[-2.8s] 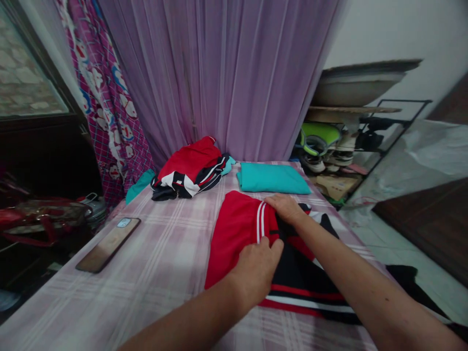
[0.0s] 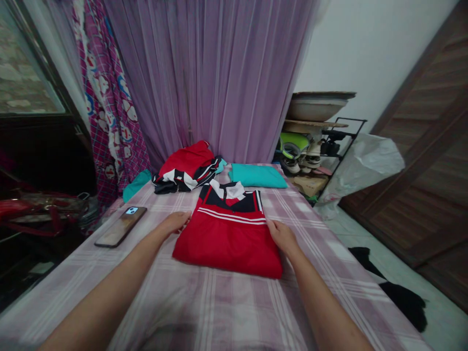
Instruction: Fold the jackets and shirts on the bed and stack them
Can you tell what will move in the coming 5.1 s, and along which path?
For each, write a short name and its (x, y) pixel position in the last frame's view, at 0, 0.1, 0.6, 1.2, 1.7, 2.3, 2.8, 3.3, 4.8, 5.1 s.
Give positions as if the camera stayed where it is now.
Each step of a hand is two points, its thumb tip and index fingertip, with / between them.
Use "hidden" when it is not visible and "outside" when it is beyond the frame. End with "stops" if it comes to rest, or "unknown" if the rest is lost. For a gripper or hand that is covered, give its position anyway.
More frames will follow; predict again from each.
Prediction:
red, navy and white track jacket: (229, 232) (229, 234) (228, 232) (228, 234) (227, 231) (228, 228) (226, 219) stops
left hand: (196, 213)/(193, 224) (201, 213)/(197, 221) (199, 214)/(195, 206) (208, 241)/(209, 227) (179, 268)/(190, 241) (183, 200)/(180, 204) (202, 206)/(195, 196) (217, 205)/(213, 199) (193, 224)/(188, 229) (193, 225)/(189, 230)
right hand: (267, 221)/(263, 226) (262, 217)/(260, 225) (259, 218)/(261, 210) (251, 253)/(248, 232) (269, 265)/(259, 250) (270, 207)/(269, 208) (256, 207)/(259, 200) (222, 210)/(223, 201) (263, 221)/(265, 225) (263, 221)/(263, 224)

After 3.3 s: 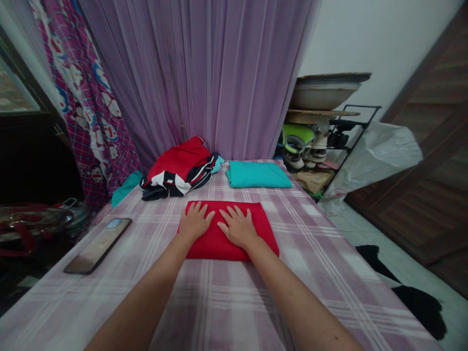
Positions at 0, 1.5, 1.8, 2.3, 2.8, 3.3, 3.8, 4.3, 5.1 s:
red, navy and white track jacket: (227, 232) (225, 230) (224, 230) (223, 234) (226, 233) (226, 237) (227, 237) (224, 243) (223, 249)
left hand: (213, 212)/(208, 204) (184, 239)/(180, 243) (184, 240)/(180, 245) (185, 247)/(175, 239) (189, 232)/(185, 219) (197, 201)/(199, 211) (199, 210)/(194, 214) unknown
right hand: (217, 220)/(219, 208) (266, 230)/(268, 233) (266, 230)/(266, 232) (266, 229)/(270, 217) (262, 236)/(266, 234) (260, 211)/(264, 217) (261, 211)/(264, 205) (264, 223)/(269, 208) (226, 230)/(227, 215)

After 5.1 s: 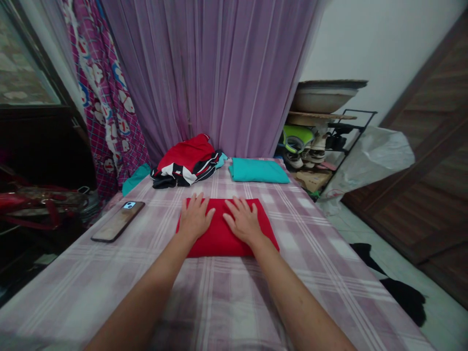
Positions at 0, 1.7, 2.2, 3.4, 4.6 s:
right hand: (228, 213)/(229, 201) (263, 216)/(264, 217) (263, 215)/(267, 203) (235, 220)/(233, 210) (260, 229)/(260, 231)

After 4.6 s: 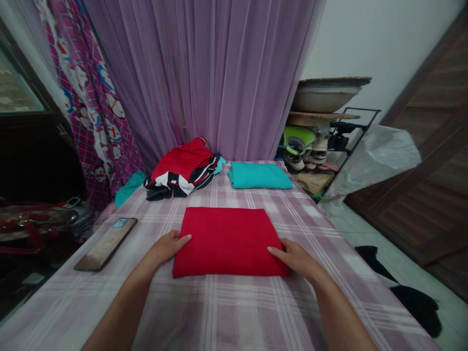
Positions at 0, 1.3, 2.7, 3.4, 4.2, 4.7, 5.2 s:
red, navy and white track jacket: (229, 242) (261, 174) stops
red, navy and white jacket with blue badge: (181, 166) (181, 166) (183, 165) (192, 195) (223, 210) (226, 203) (218, 221)
left hand: (193, 235)/(186, 241) (239, 183)/(231, 180) (167, 186)/(169, 182) (195, 226)/(201, 222) (177, 216)/(185, 202) (149, 186)/(154, 183) (172, 171)/(175, 165)
right hand: (267, 247)/(266, 247) (287, 182)/(292, 178) (251, 210)/(246, 211) (222, 237)/(218, 222) (284, 223)/(281, 211) (307, 197)/(304, 201) (305, 189)/(303, 187)

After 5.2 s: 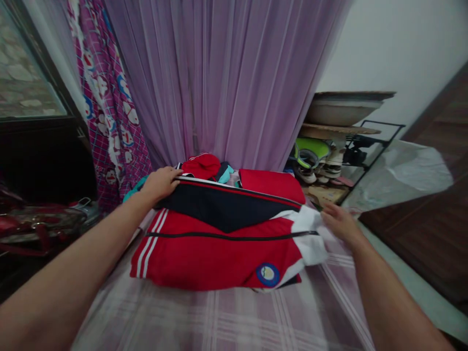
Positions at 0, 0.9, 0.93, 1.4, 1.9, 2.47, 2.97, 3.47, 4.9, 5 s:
red, navy and white jacket with blue badge: (223, 237) (218, 239) (218, 239) (219, 239) (224, 235) (224, 231) (223, 208) (220, 207) (230, 246) (228, 237)
left hand: (179, 183)/(183, 176) (184, 209)/(179, 197) (183, 208)/(176, 195) (180, 186)/(179, 187) (189, 205)/(190, 194) (179, 270)/(189, 251) (179, 211)/(176, 200) (173, 220)/(168, 206) (181, 199)/(181, 197) (176, 185)/(174, 185)
right hand: (319, 211)/(316, 208) (256, 208)/(256, 202) (254, 207)/(254, 200) (256, 205)/(255, 207) (289, 205)/(287, 203) (303, 245)/(306, 252) (277, 206)/(277, 207) unknown

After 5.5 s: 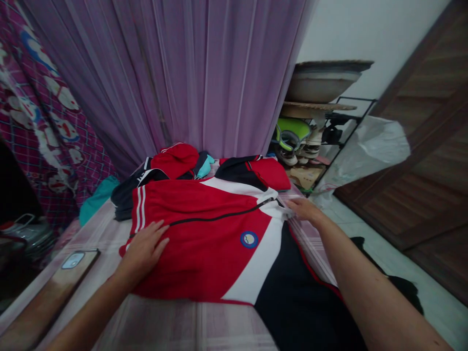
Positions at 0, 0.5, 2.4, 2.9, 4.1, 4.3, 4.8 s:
red, navy and white jacket with blue badge: (219, 234) (215, 234) (207, 244) (206, 239) (209, 251) (210, 249) (218, 250)
left hand: (164, 238)/(166, 226) (159, 278)/(162, 268) (146, 295)/(150, 277) (130, 294)/(136, 288) (119, 260)/(121, 261) (120, 258)/(124, 261) (144, 247)/(135, 256)
right hand: (283, 201)/(283, 205) (292, 229)/(293, 226) (353, 239)/(339, 237) (279, 263)/(269, 244) (270, 211)/(276, 208) (270, 211)/(275, 211) (281, 217)/(285, 215)

